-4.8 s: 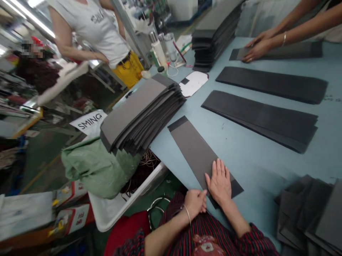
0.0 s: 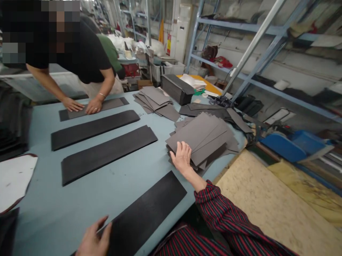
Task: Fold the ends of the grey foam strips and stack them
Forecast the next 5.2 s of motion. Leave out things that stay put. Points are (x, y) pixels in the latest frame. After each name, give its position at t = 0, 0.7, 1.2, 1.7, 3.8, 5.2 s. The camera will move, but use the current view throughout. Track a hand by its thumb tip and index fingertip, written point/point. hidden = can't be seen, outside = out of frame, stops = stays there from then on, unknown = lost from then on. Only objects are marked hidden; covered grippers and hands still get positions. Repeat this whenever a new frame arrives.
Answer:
black backing strip: (140, 218) (141, 211) (134, 213) stops
grey foam strip: (197, 132) (210, 129) (250, 114) hidden (123, 177) (123, 193)
left hand: (113, 222)/(110, 217) (163, 212)/(165, 197) (187, 176)/(187, 166) (86, 210)/(105, 196) unknown
right hand: (173, 151)/(179, 142) (185, 145)/(182, 143) (211, 124)/(204, 123) (164, 163)/(163, 150) (165, 176)/(162, 172) (164, 176)/(163, 173)

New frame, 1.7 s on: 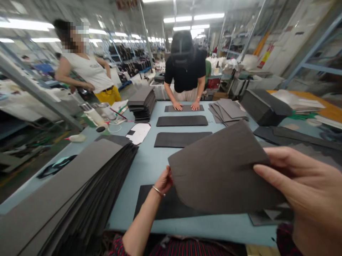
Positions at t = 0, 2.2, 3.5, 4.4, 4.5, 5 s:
grey foam strip: (222, 171) (192, 162) (185, 174) (178, 167) (177, 167) (175, 167)
right hand: (255, 168)/(254, 157) (215, 188)/(213, 182) (214, 187)/(213, 183) (212, 187)/(214, 183) stops

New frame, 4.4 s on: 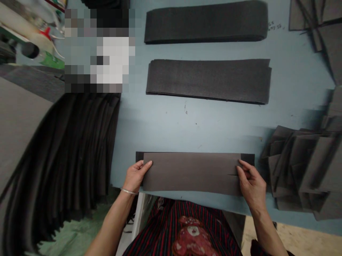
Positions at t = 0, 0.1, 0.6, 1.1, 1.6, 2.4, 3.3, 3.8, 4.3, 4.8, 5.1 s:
black backing strip: (193, 171) (193, 171) (193, 171) (193, 171) (177, 166) (193, 178) (188, 175) (187, 174) (182, 157) (170, 155) (168, 157)
grey foam strip: (192, 172) (193, 174) (195, 174) (195, 174) (175, 163) (183, 169) (180, 168) (180, 168) (178, 153) (171, 152) (171, 154)
left hand: (152, 163)/(152, 163) (152, 163)/(152, 164) (151, 160)/(149, 164) (148, 159)/(146, 163) (208, 167)/(210, 156) (223, 176)/(230, 164) (220, 185)/(226, 174) (218, 185)/(225, 176) (200, 188)/(206, 179) (191, 183)/(188, 181) (190, 182)/(188, 181)
right hand: (239, 169)/(241, 161) (238, 168)/(241, 161) (238, 168)/(242, 160) (237, 168)/(241, 160) (229, 161)/(231, 153) (236, 188)/(234, 180) (231, 185)/(231, 180) (232, 186)/(231, 180) (222, 189)/(219, 187) (211, 157)/(212, 154) (207, 158)/(212, 154)

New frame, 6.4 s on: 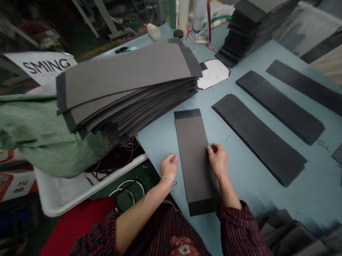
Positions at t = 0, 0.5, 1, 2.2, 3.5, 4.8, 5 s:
left hand: (177, 156)/(176, 155) (177, 125)/(176, 126) (176, 131)/(175, 134) (188, 139)/(190, 128) (189, 136)/(195, 132) (193, 136)/(195, 124) (176, 141)/(173, 136)
right hand: (209, 146)/(212, 144) (201, 123)/(201, 124) (201, 128)/(201, 130) (193, 128)/(195, 125) (202, 131)/(197, 128) (204, 149)/(208, 142) (202, 146)/(209, 141)

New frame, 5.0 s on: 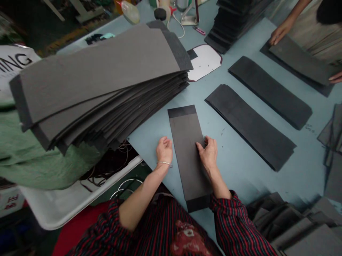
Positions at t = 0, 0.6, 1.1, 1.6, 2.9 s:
left hand: (171, 141)/(168, 136) (177, 146)/(174, 144) (176, 154)/(175, 151) (177, 163)/(177, 159) (178, 172)/(178, 168)
right hand: (198, 143)/(205, 137) (196, 142)/(203, 138) (196, 143)/(203, 138) (198, 143)/(203, 139) (203, 157)/(206, 155)

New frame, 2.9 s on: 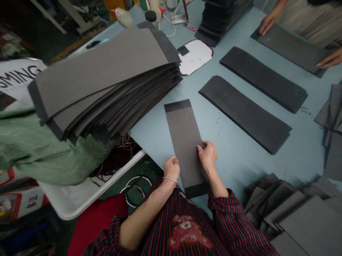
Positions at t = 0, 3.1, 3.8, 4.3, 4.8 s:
black backing strip: (186, 145) (186, 150) (187, 142) (188, 152) (184, 157)
grey foam strip: (186, 146) (186, 151) (186, 143) (188, 152) (184, 157)
left hand: (176, 160)/(177, 157) (169, 135)/(170, 132) (188, 121)/(182, 107) (187, 108)/(184, 99) (173, 118)/(171, 107)
right hand: (199, 146)/(203, 143) (194, 129)/(196, 127) (181, 158)/(187, 145) (192, 178)/(202, 168) (181, 194)/(197, 182)

